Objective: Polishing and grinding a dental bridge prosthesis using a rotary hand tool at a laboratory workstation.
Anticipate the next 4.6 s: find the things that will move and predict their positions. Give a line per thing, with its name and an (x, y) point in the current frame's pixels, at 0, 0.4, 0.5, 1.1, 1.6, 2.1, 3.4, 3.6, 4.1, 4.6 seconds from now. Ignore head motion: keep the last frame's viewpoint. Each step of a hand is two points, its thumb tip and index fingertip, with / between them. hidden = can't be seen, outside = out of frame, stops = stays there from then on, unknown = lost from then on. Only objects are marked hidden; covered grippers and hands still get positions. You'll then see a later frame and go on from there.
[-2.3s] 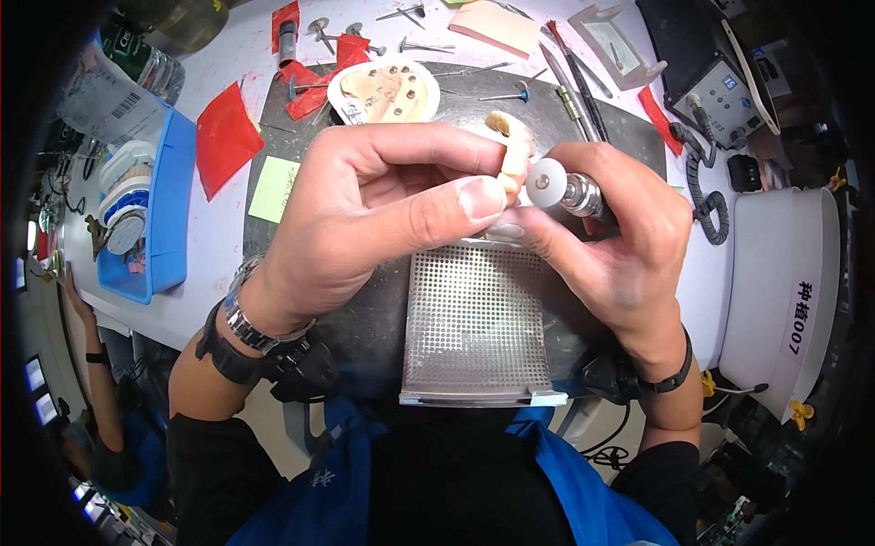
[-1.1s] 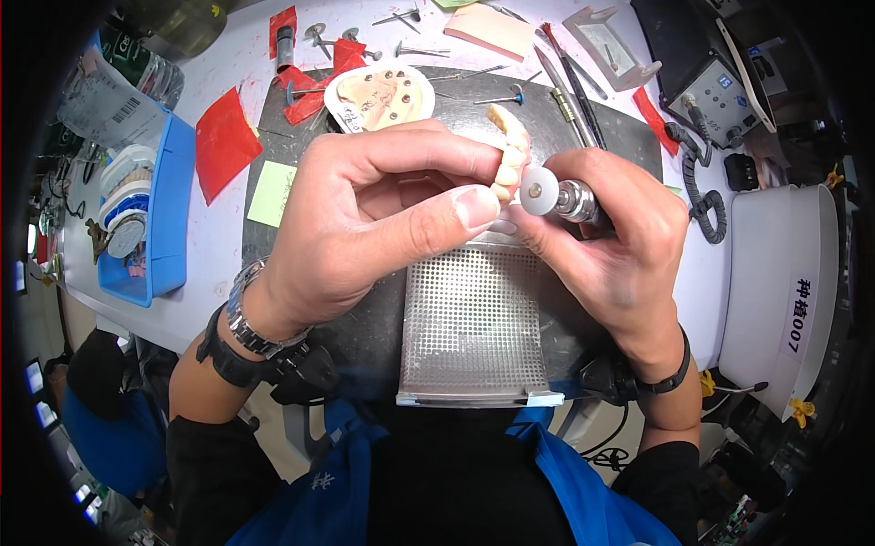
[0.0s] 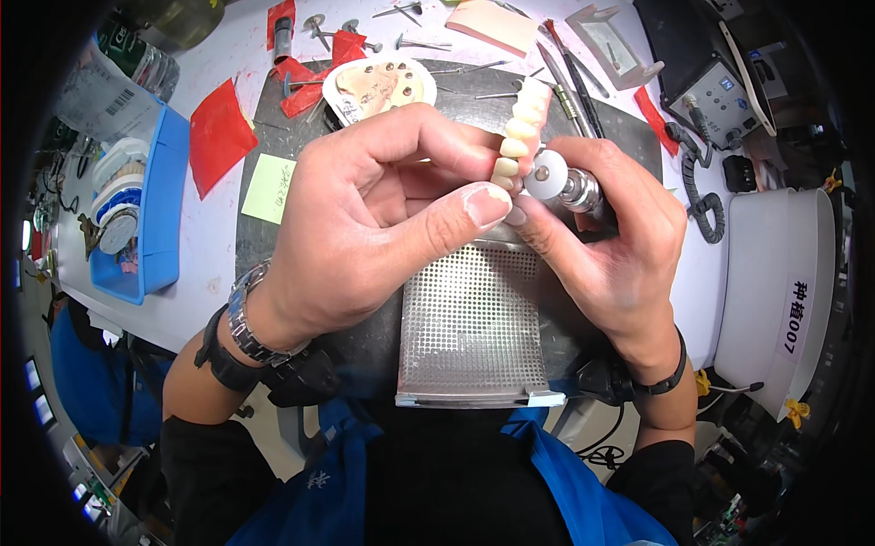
rotary handpiece with grey disc: (580, 191) (581, 196) (582, 196) (584, 199) (589, 199) (597, 200) (590, 204) (593, 206) (614, 240) (604, 195)
left hand: (499, 212)/(487, 176) (495, 204)/(483, 180) (494, 204)/(483, 182) (490, 203)/(478, 185) (492, 205)/(488, 181) (493, 208)/(489, 183) (496, 215)/(489, 186) (501, 212)/(492, 184) (489, 196)/(492, 179) (491, 186)/(496, 173)
right hand: (524, 198)/(549, 155) (528, 201)/(554, 173) (528, 201)/(555, 174) (516, 205)/(547, 181) (522, 208)/(555, 187) (523, 210)/(563, 189) (527, 210)/(556, 188) (529, 210)/(557, 189) (529, 213)/(573, 198) (528, 209)/(573, 142)

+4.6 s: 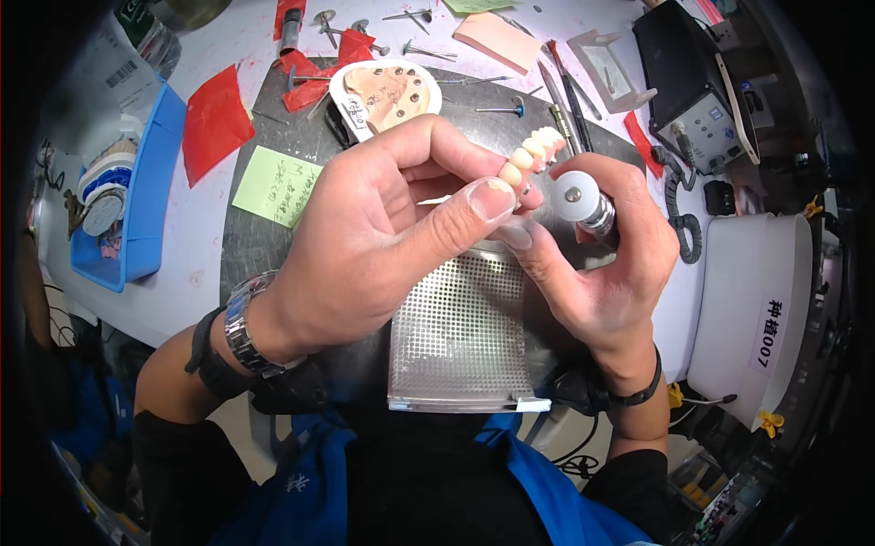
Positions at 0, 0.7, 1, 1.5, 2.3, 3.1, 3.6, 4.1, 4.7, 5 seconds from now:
dental bridge prosthesis: (525, 160) (532, 202) (519, 193) (520, 199) (518, 200) (519, 201) (507, 192) stops
rotary handpiece with grey disc: (595, 213) (622, 256) (607, 211) (573, 204) (579, 201) (572, 205) (579, 201) (563, 203) (559, 209) (559, 214)
left hand: (497, 197)/(499, 186) (520, 237)/(528, 154) (537, 249)/(508, 136) (528, 271)/(504, 129) (528, 274)/(502, 127) (526, 276)/(504, 128) (529, 265)/(501, 122) (520, 256)/(497, 102) (517, 260)/(494, 104) (513, 261)/(496, 108)
right hand: (522, 222)/(570, 162) (549, 206)/(571, 172) (538, 199)/(574, 162) (545, 202)/(573, 189) (543, 200)/(574, 194) (547, 203)/(575, 196) (543, 199)/(573, 184) (527, 222)/(563, 193) (527, 226)/(559, 198) (529, 227)/(560, 202)

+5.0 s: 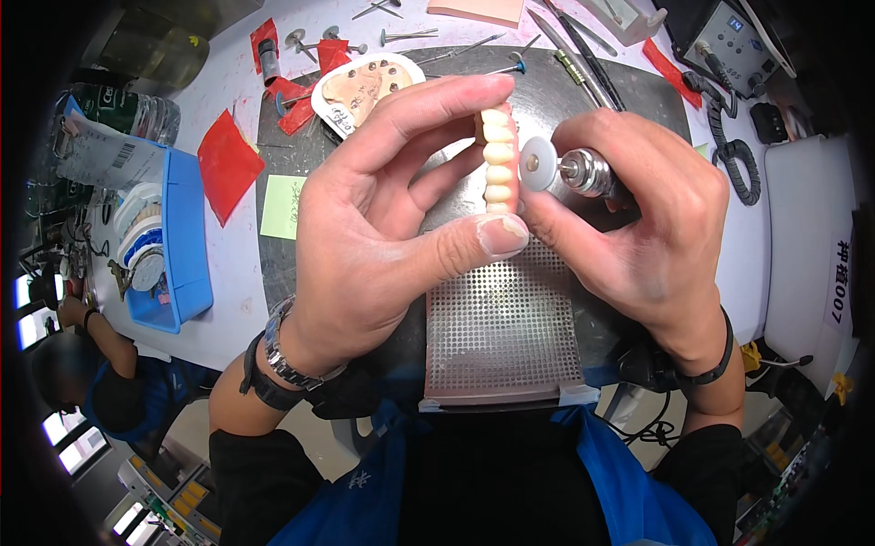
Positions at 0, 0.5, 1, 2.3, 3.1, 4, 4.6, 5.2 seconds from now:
dental bridge prosthesis: (500, 158) hidden hidden (486, 146) (494, 154) (458, 106) (482, 109) (488, 110)
rotary handpiece with grey disc: (587, 172) (589, 172) (592, 163) (623, 227) (627, 240) (577, 116) (576, 147) (578, 157)
right hand: (558, 192)/(584, 158) (560, 192)/(586, 157) (562, 188)/(588, 157) (574, 176)/(536, 108) (554, 167)/(552, 115) (548, 137)/(562, 90) (547, 173)/(567, 132) (549, 178)/(565, 137)

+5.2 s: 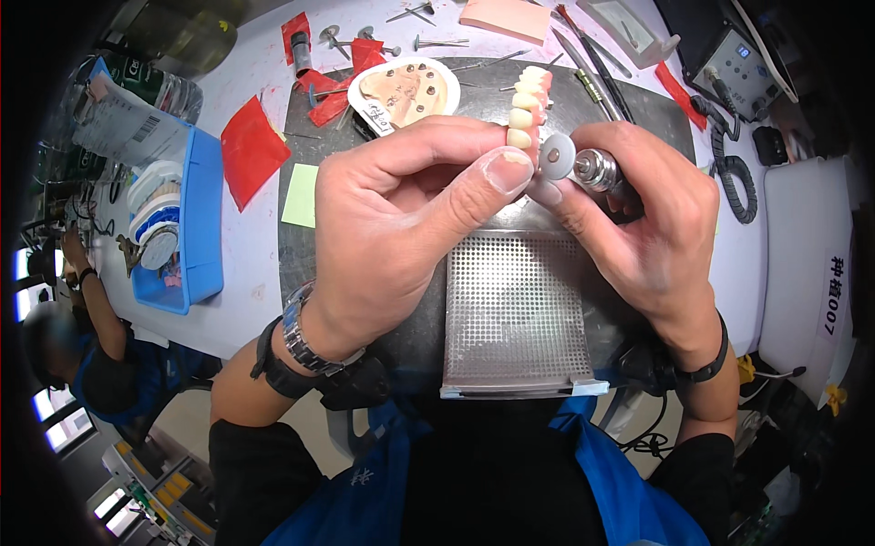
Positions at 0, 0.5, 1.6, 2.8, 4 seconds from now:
rotary handpiece with grey disc: (596, 169) (599, 171) (599, 177) (603, 159) (611, 180)
right hand: (568, 187)/(586, 151) (562, 186)/(585, 153) (564, 194)/(585, 153) (559, 188)/(587, 131) (577, 192)/(596, 156)

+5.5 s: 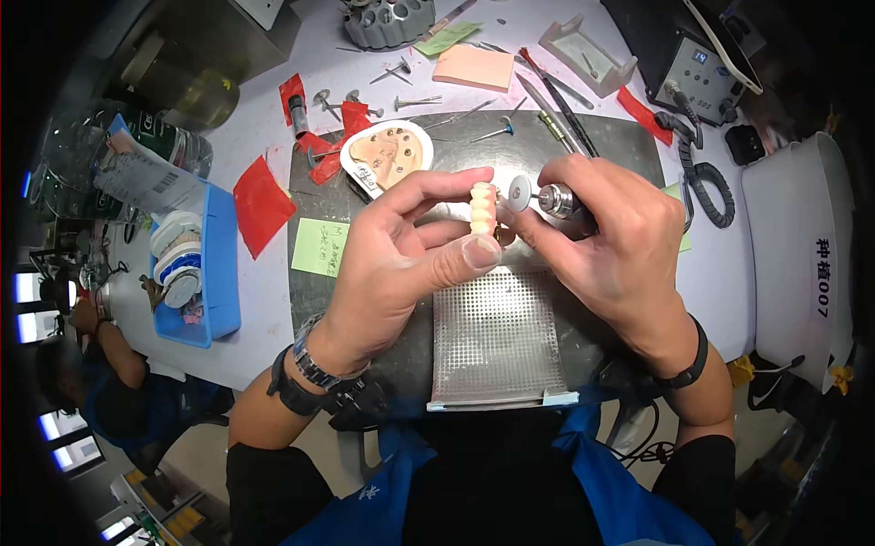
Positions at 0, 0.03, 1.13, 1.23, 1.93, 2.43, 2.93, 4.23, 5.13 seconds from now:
dental bridge prosthesis: (484, 213) (484, 215) (492, 225) (493, 223) (498, 228) (502, 228) (497, 228) (494, 194) (479, 183)
rotary handpiece with grey disc: (559, 201) (557, 202) (559, 209) (562, 214) (570, 208) (572, 212) (574, 207) (572, 301) (569, 214)
left hand: (490, 240)/(482, 177) (493, 244)/(482, 178) (510, 274)/(475, 172) (511, 275)/(477, 170) (505, 300)/(484, 157) (501, 300)/(482, 160) (500, 302)/(483, 165) (469, 260)/(460, 161) (470, 247)/(467, 222)
right hand: (518, 211)/(565, 199) (517, 213)/(566, 201) (554, 215)/(563, 201) (549, 216)/(562, 203) (558, 210)/(569, 197) (560, 211)/(572, 204) (558, 210)/(571, 199) (514, 246)/(517, 221) (516, 229)/(535, 194)

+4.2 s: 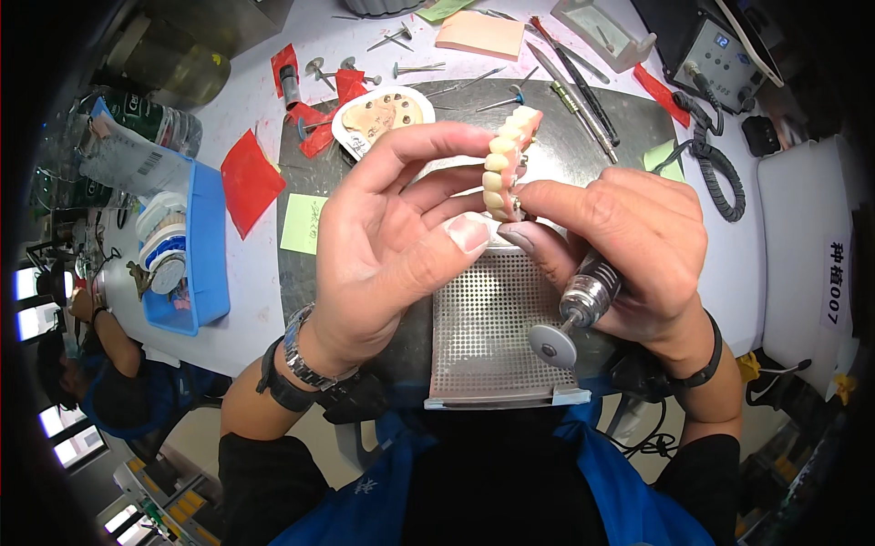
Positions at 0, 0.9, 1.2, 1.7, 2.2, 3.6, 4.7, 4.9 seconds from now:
dental bridge prosthesis: (506, 164) (490, 149) (495, 146) (496, 152) stops
rotary handpiece with grey disc: (591, 289) (589, 191) (588, 196) (591, 200) (593, 194) (600, 205) (612, 206) (611, 198)
left hand: (476, 238)/(468, 126) (478, 223)/(475, 194) (479, 225)/(476, 195) (483, 233)/(472, 196) (485, 235)/(472, 202) (461, 204)/(479, 177) (469, 222)/(464, 125) (477, 227)/(458, 96)
right hand: (526, 224)/(532, 196) (528, 205)/(551, 167) (527, 208)/(545, 167) (523, 212)/(546, 167) (525, 211)/(548, 159) (519, 214)/(558, 172) (527, 216)/(555, 144) (526, 213)/(559, 144)

